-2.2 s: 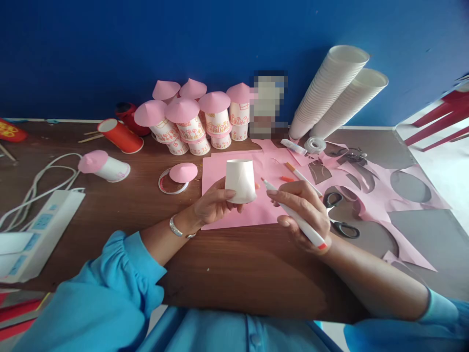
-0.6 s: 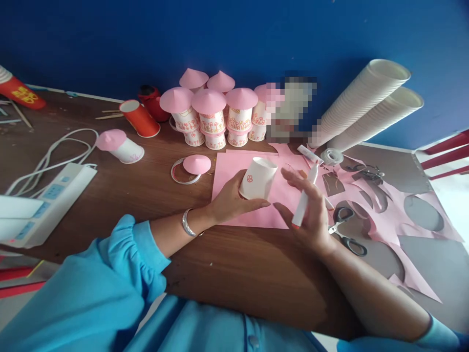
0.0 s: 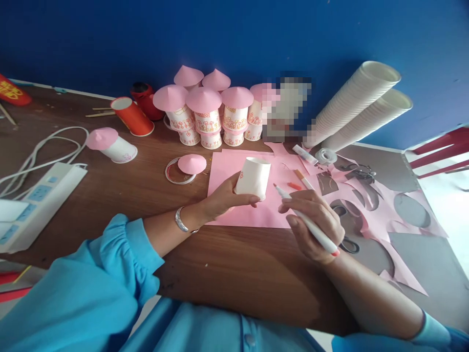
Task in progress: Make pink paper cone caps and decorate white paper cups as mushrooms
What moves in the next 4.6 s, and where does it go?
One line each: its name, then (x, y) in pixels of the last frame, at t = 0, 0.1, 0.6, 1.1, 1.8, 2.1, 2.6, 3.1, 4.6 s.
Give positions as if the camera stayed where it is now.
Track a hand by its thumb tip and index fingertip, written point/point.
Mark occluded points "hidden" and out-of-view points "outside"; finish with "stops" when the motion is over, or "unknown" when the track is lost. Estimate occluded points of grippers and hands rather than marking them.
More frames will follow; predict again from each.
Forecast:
white marker with red tip and end: (307, 221) (303, 225) (300, 231) (295, 227) stops
right hand: (287, 214)/(282, 203) (283, 216)/(281, 209) (280, 218)/(281, 214) (279, 213)/(277, 210) stops

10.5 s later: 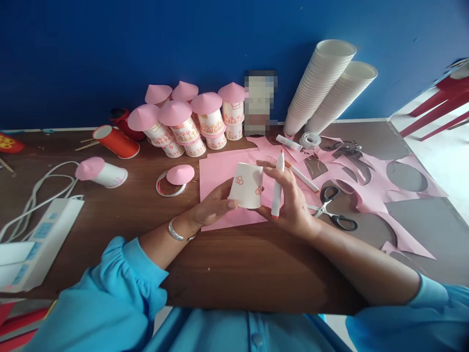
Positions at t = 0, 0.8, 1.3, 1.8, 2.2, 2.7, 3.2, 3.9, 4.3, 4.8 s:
white paper cup with red flower drawings: (246, 186) (241, 182) (242, 180) (245, 180) (246, 182) (245, 186) (240, 185) stops
white marker with red tip and end: (278, 184) (278, 183) (278, 181) (277, 183) (272, 180) (273, 182) (272, 183) (282, 214) (279, 212) (276, 210)
left hand: (239, 203)/(254, 187) (227, 187)/(254, 185) (245, 202)/(243, 176) (247, 201)/(245, 170) (254, 209)/(242, 170) (250, 208)/(251, 180) (246, 208)/(251, 183) (250, 200)/(247, 182) (251, 201)/(247, 179) (252, 201)/(247, 178)
right hand: (248, 205)/(260, 169) (247, 211)/(266, 164) (253, 201)/(265, 166) (251, 202)/(264, 168) (248, 202)/(261, 165) (249, 203)/(258, 168) (248, 205)/(260, 166) (264, 206)/(260, 201) (262, 202)/(258, 200) (260, 202)/(256, 198)

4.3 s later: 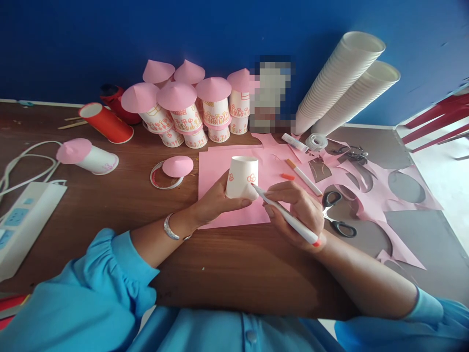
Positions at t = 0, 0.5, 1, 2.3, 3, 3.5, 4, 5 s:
white paper cup with red flower drawings: (242, 178) (243, 179) (242, 179) (242, 179) (248, 180) (240, 172) (237, 169) (246, 175)
white marker with red tip and end: (287, 216) (283, 215) (283, 214) (285, 187) (284, 186) (298, 202) (293, 206) (289, 187)
left hand: (255, 202)/(250, 177) (256, 202)/(251, 176) (254, 201)/(249, 178) (250, 202)/(251, 179) (254, 208)/(249, 172) (243, 193)/(247, 170) (235, 186)/(249, 175) (240, 194)/(254, 180)
right hand: (268, 204)/(266, 202) (266, 204)/(263, 200) (265, 204)/(263, 201) (253, 202)/(266, 176) (253, 205)/(267, 174) (281, 203)/(279, 174) (269, 206)/(267, 189) (253, 207)/(275, 167)

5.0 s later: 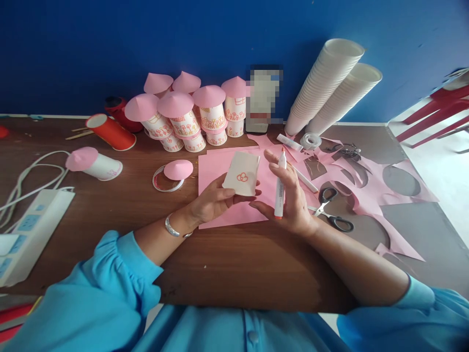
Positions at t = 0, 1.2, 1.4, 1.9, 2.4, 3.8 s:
white paper cup with red flower drawings: (242, 174) (244, 177) (244, 177) (250, 178) (241, 173) (233, 171)
white marker with red tip and end: (281, 183) (275, 180) (271, 184) (277, 179) (278, 179) (282, 209)
left hand: (237, 192)/(250, 179) (248, 201)/(245, 175) (255, 203)/(240, 171) (246, 195)/(250, 172) (244, 195)/(244, 173) (246, 192)/(242, 174)
right hand: (250, 204)/(266, 165) (252, 198)/(264, 163) (248, 201)/(261, 166) (259, 196)/(268, 161) (254, 198)/(270, 160) (265, 204)/(262, 193)

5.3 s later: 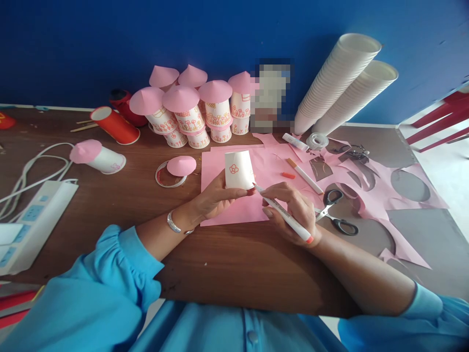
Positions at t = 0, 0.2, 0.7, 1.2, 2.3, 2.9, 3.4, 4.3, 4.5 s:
white paper cup with red flower drawings: (239, 171) (239, 171) (241, 173) (246, 178) (252, 176) (250, 177) (248, 176) (252, 175) (252, 175)
white marker with red tip and end: (284, 213) (283, 213) (281, 215) (273, 191) (283, 188) (281, 187) stops
left hand: (250, 192)/(248, 176) (250, 193)/(250, 177) (256, 198)/(248, 172) (261, 204)/(254, 171) (246, 189)/(252, 172) (256, 204)/(248, 168) (258, 202)/(245, 167) (253, 197)/(249, 170) (254, 198)/(249, 171)
right hand: (264, 208)/(260, 198) (265, 207)/(260, 197) (262, 209)/(257, 199) (253, 201)/(257, 176) (254, 203)/(270, 175) (254, 201)/(269, 173) (251, 202)/(268, 171) (254, 199)/(272, 167) (255, 198)/(272, 167)

